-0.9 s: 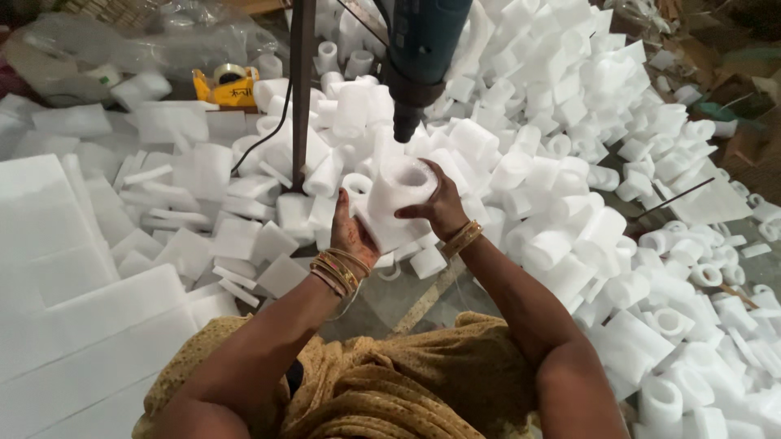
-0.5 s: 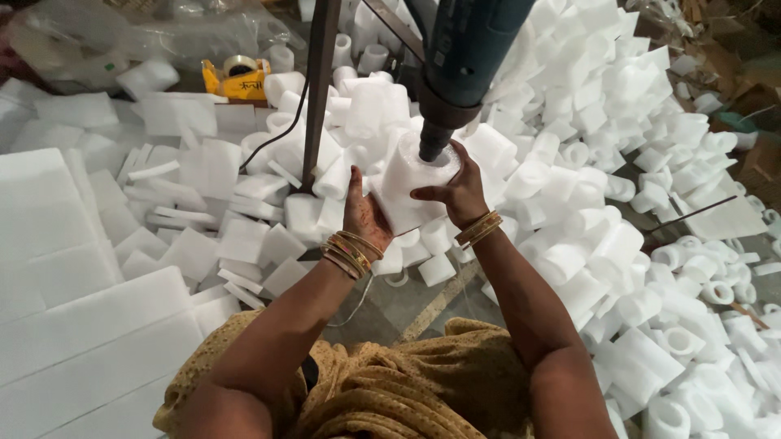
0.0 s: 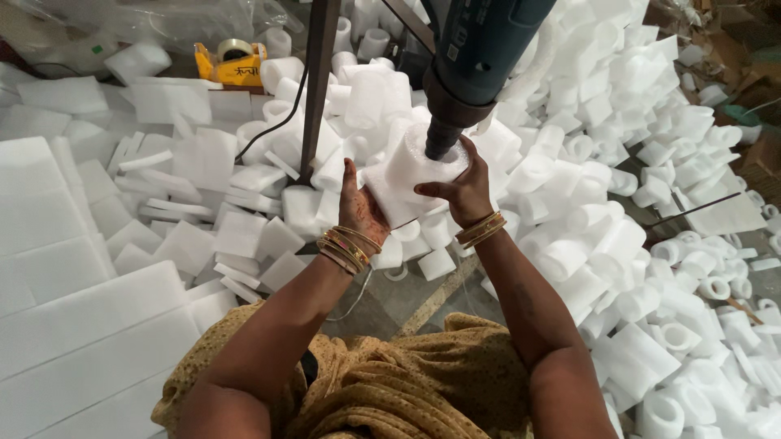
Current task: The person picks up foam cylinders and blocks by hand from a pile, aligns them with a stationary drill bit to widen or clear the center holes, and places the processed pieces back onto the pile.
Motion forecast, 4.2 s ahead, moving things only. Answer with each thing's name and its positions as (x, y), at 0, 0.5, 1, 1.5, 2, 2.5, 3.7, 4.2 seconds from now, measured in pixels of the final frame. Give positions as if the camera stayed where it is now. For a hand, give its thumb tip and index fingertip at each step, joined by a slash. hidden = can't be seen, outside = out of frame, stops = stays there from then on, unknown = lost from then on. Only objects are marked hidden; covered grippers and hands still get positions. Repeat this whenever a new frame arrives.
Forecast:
white hollow foam cylinder: (423, 172) (408, 208) (395, 258) (392, 275) (389, 272) (377, 265) (376, 274) (378, 265)
flat white foam square: (387, 200) (368, 220) (353, 266) (357, 274) (352, 276) (343, 266) (341, 273) (342, 259)
left hand: (342, 159)/(395, 162) (342, 183)/(381, 180) (336, 231)/(369, 204) (343, 264)/(357, 209) (338, 238)/(355, 195) (323, 216)/(350, 198) (367, 243)/(379, 208) (359, 241)/(371, 200)
right hand: (418, 187)/(441, 131) (398, 241)/(432, 169) (394, 287)/(414, 218) (392, 293)/(406, 239) (397, 260)/(397, 232) (389, 240)/(384, 230) (380, 304)/(375, 291) (391, 299)/(389, 259)

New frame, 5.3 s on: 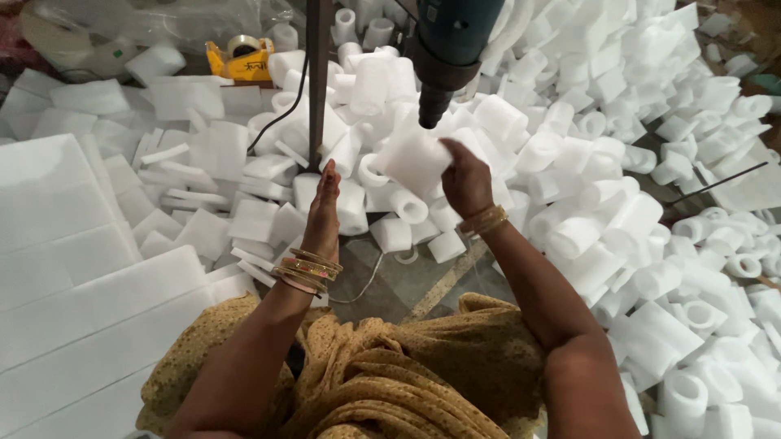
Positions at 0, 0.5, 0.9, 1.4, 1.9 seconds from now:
white hollow foam cylinder: (420, 162) (390, 250) (402, 275) hidden hidden
flat white foam square: (389, 150) (361, 246) (376, 276) hidden hidden
left hand: (330, 177)/(334, 160) (360, 196)/(375, 174) (315, 192)/(309, 177) (334, 218)/(328, 205) (310, 296)/(302, 283)
right hand: (449, 165)/(439, 141) (406, 240)/(397, 218) (423, 242)/(416, 236) (608, 156)/(609, 147) (434, 256)/(445, 235)

